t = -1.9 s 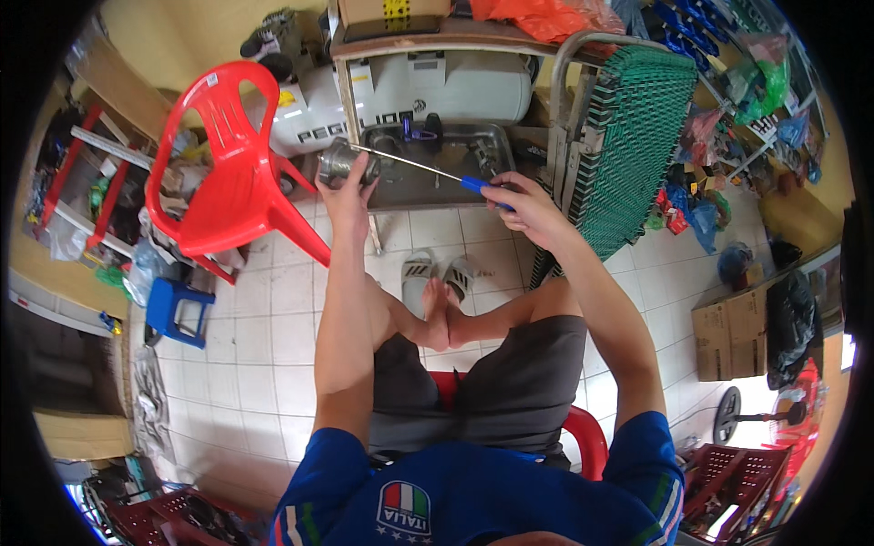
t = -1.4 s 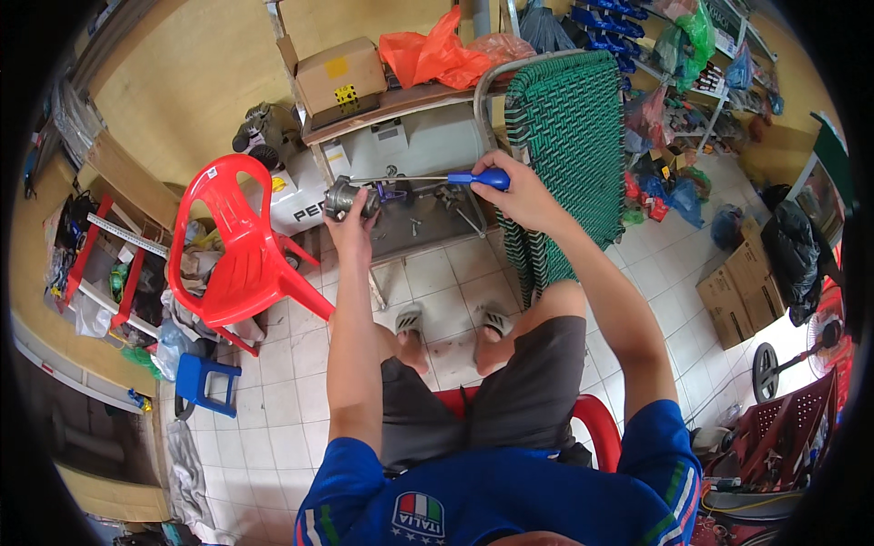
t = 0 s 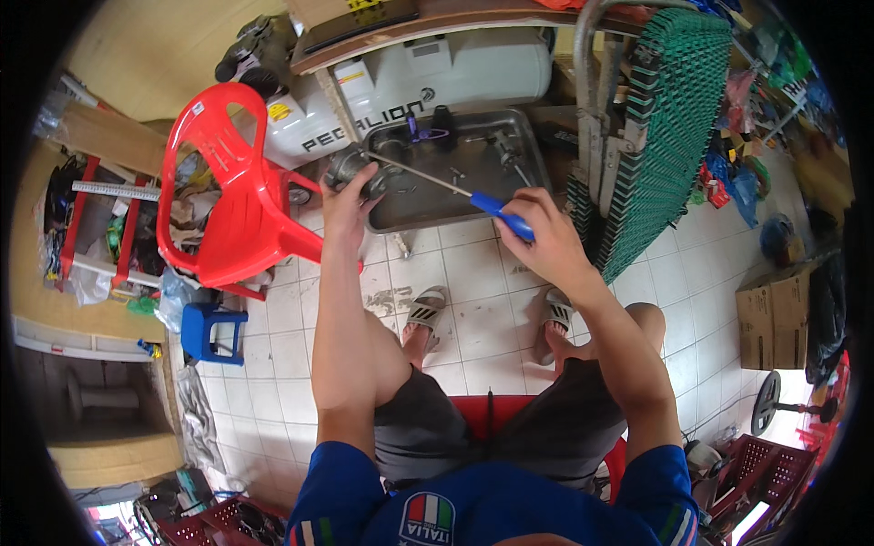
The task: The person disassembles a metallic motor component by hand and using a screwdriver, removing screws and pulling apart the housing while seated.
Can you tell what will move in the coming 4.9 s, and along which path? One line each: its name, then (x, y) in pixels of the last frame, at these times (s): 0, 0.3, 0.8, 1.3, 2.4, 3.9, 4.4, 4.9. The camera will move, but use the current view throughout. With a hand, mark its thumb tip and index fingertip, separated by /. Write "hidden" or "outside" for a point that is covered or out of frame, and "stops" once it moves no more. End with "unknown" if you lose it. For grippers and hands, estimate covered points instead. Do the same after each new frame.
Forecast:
right hand: (503, 221)/(515, 203) (498, 213)/(501, 230) (495, 215)/(500, 215) (503, 219)/(511, 203) (499, 230)/(510, 217) (509, 234)/(511, 205) (505, 220)/(507, 209) (520, 203)/(517, 197)

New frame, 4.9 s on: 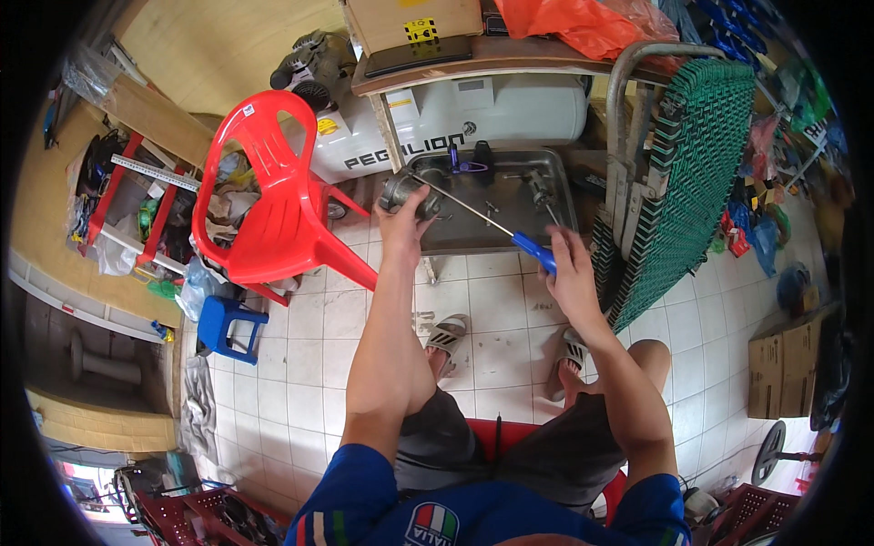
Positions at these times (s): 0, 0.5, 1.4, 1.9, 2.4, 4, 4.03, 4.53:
left hand: (424, 189)/(397, 188) (423, 190)/(396, 190) (427, 193)/(399, 191) (417, 193)/(397, 193) (421, 192)/(398, 186) (405, 187)/(386, 186) (407, 187)/(387, 186) (418, 187)/(392, 187)
right hand: (548, 239)/(546, 234) (538, 262)/(546, 225) (542, 246)/(538, 255) (535, 262)/(541, 230) (535, 262)/(543, 233) (557, 239)/(563, 227) stops

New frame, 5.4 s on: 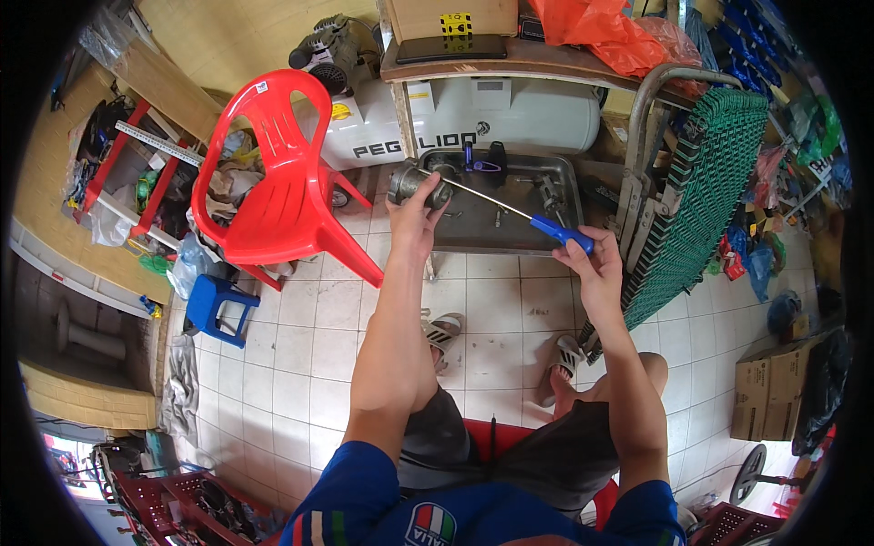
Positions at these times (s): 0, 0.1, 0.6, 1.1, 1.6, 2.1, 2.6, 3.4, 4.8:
right hand: (572, 243)/(578, 230) (572, 242)/(578, 230) (575, 240)/(581, 229) (574, 242)/(581, 229) (573, 242)/(580, 229) (573, 242)/(581, 229) (566, 249)/(575, 248) (557, 254)/(557, 251) (572, 242)/(558, 242)

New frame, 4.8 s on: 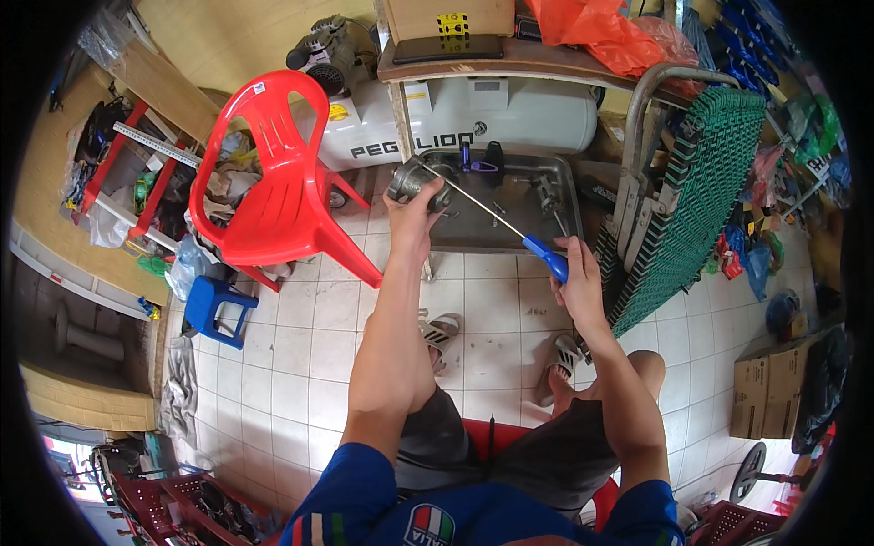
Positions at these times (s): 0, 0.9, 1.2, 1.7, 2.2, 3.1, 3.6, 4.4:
right hand: (569, 242)/(555, 242) (558, 256)/(560, 231) (573, 243)/(565, 230) (569, 250)/(581, 211) (563, 253)/(560, 233) (562, 245)/(569, 223) (555, 256)/(567, 221) (555, 258)/(571, 220)

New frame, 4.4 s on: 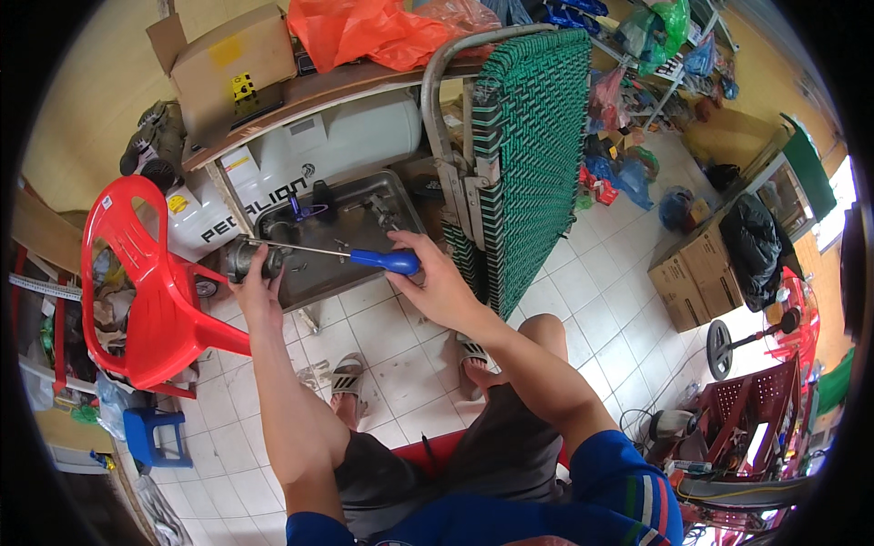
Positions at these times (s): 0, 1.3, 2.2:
metal motor housing: (253, 259) (248, 249) (222, 262)
blue-handled screwdriver: (333, 254) (326, 246) (304, 250)
left hand: (266, 249)/(244, 251) (261, 236)/(240, 246) (238, 242)/(214, 258)
right hand: (393, 275)/(395, 233) (388, 271)/(388, 238) (369, 241)/(376, 231)

